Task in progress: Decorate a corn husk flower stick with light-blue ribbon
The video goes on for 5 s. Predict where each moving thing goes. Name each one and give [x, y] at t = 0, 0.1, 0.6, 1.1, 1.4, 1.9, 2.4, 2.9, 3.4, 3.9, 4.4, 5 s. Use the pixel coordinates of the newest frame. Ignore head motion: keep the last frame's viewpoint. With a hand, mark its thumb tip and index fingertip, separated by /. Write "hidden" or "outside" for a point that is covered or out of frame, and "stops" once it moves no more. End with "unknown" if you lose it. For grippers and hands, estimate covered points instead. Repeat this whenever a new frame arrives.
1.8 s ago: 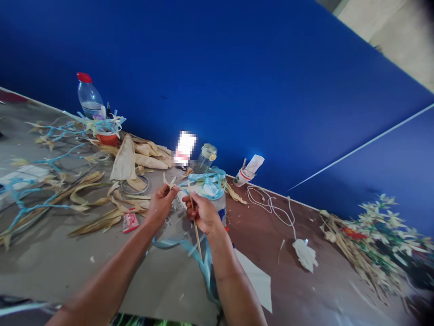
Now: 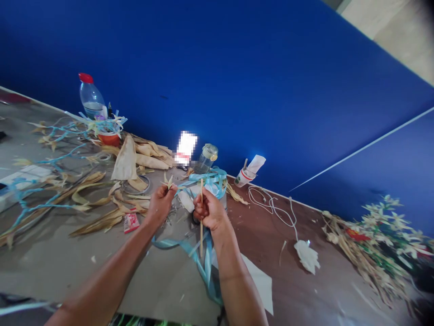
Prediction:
small corn husk flower: [168, 184] [172, 185] [181, 191] [184, 191] [186, 191] [191, 196] [193, 197] [192, 199] [193, 199] [184, 191] stops
thin wooden stick: [201, 220] [197, 220] [188, 227] stops
left hand: [178, 187]/[175, 195] [180, 187]/[177, 195] [188, 192]/[185, 197] unknown
right hand: [201, 187]/[197, 200] [196, 189]/[192, 196] [191, 193]/[190, 195] [203, 191]/[202, 193] [199, 192]/[197, 196] [199, 193]/[197, 198] [198, 194]/[196, 199] [197, 194]/[197, 200] [201, 192]/[201, 196] [201, 199]/[202, 197] [217, 236]/[224, 222] [231, 225]/[229, 219]

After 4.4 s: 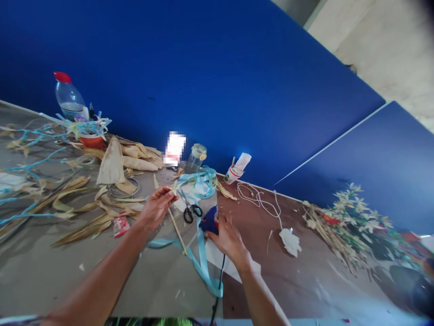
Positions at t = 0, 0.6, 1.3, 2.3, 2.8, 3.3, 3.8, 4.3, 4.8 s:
small corn husk flower: [174, 190] [175, 190] [170, 189] [171, 189] [170, 188] [171, 189] [172, 189] [171, 188] [167, 184]
blue hot glue gun: [211, 221] [223, 212] [191, 211] [193, 210] [193, 211] [194, 210] [196, 210] [202, 204] [203, 203]
right hand: [209, 232]/[215, 218] [222, 220]/[220, 215] [188, 222]/[188, 211] [188, 222]/[186, 216] [186, 224]/[186, 219] [188, 223]/[188, 220] [189, 223]/[190, 220] [195, 215]/[195, 210] [202, 215]/[204, 208]

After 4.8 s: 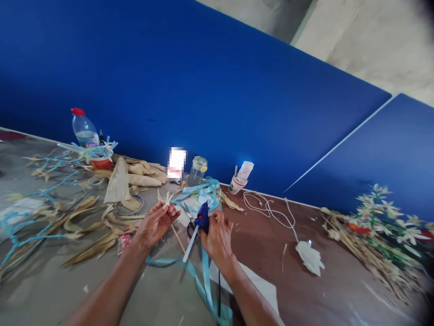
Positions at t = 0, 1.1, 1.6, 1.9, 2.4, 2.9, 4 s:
small corn husk flower: [167, 200] [179, 213] [179, 212] [179, 213] [177, 218] [176, 218] [176, 214]
blue hot glue gun: [203, 218] hidden hidden hidden hidden hidden [210, 223]
left hand: [169, 206]/[166, 210] [178, 216]/[178, 214] [177, 217]/[178, 212] [176, 218]/[178, 214] [175, 222]/[176, 220] stops
right hand: [205, 229]/[207, 222] [185, 210]/[183, 212] [183, 210]/[182, 214] [182, 210]/[182, 214] [183, 208]/[183, 214] [182, 213]/[181, 210] [177, 217]/[175, 219]

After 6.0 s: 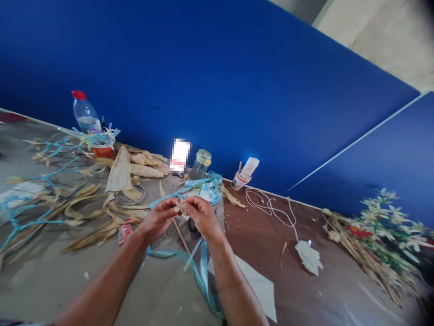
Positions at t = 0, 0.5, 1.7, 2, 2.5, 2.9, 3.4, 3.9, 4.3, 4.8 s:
right hand: [183, 204]/[182, 208] [185, 203]/[185, 208] [188, 200]/[186, 200] [184, 205]/[184, 210] [196, 194]/[192, 199] [187, 200]/[186, 212] [178, 210]/[180, 217] [187, 201]/[187, 204] [186, 203]/[188, 207] [189, 200]/[190, 206]

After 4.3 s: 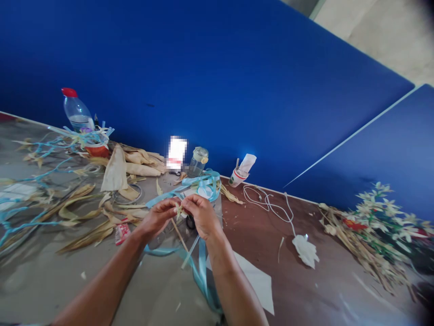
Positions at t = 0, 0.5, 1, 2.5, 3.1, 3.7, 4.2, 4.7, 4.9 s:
small corn husk flower: [180, 209] [180, 205] [181, 205] [161, 188] [162, 189] [166, 190] [169, 193] [170, 197] [170, 196]
left hand: [178, 211]/[179, 210] [177, 208]/[181, 206] [178, 209]/[181, 209] [163, 193]/[161, 193] [164, 194]/[162, 193] [167, 195]/[165, 196] [176, 201]/[175, 197] [179, 203]/[179, 201] [181, 202]/[178, 203]
right hand: [182, 201]/[184, 205] [185, 198]/[186, 204] [184, 198]/[186, 203] [186, 199]/[191, 201] [181, 218]/[179, 219] [186, 201]/[188, 202] [180, 203]/[183, 204] [177, 206]/[179, 206] [178, 205]/[178, 205]

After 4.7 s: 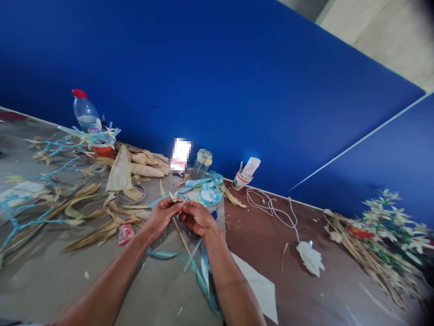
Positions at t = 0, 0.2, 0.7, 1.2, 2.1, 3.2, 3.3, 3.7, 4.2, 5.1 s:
right hand: [181, 207]/[183, 208] [182, 207]/[182, 207] [191, 197]/[191, 200] [194, 197]/[194, 197] [190, 198]/[189, 197] [192, 198]/[193, 202] [192, 198]/[193, 202] [192, 198]/[192, 202] [191, 199]/[192, 203] [201, 193]/[200, 200]

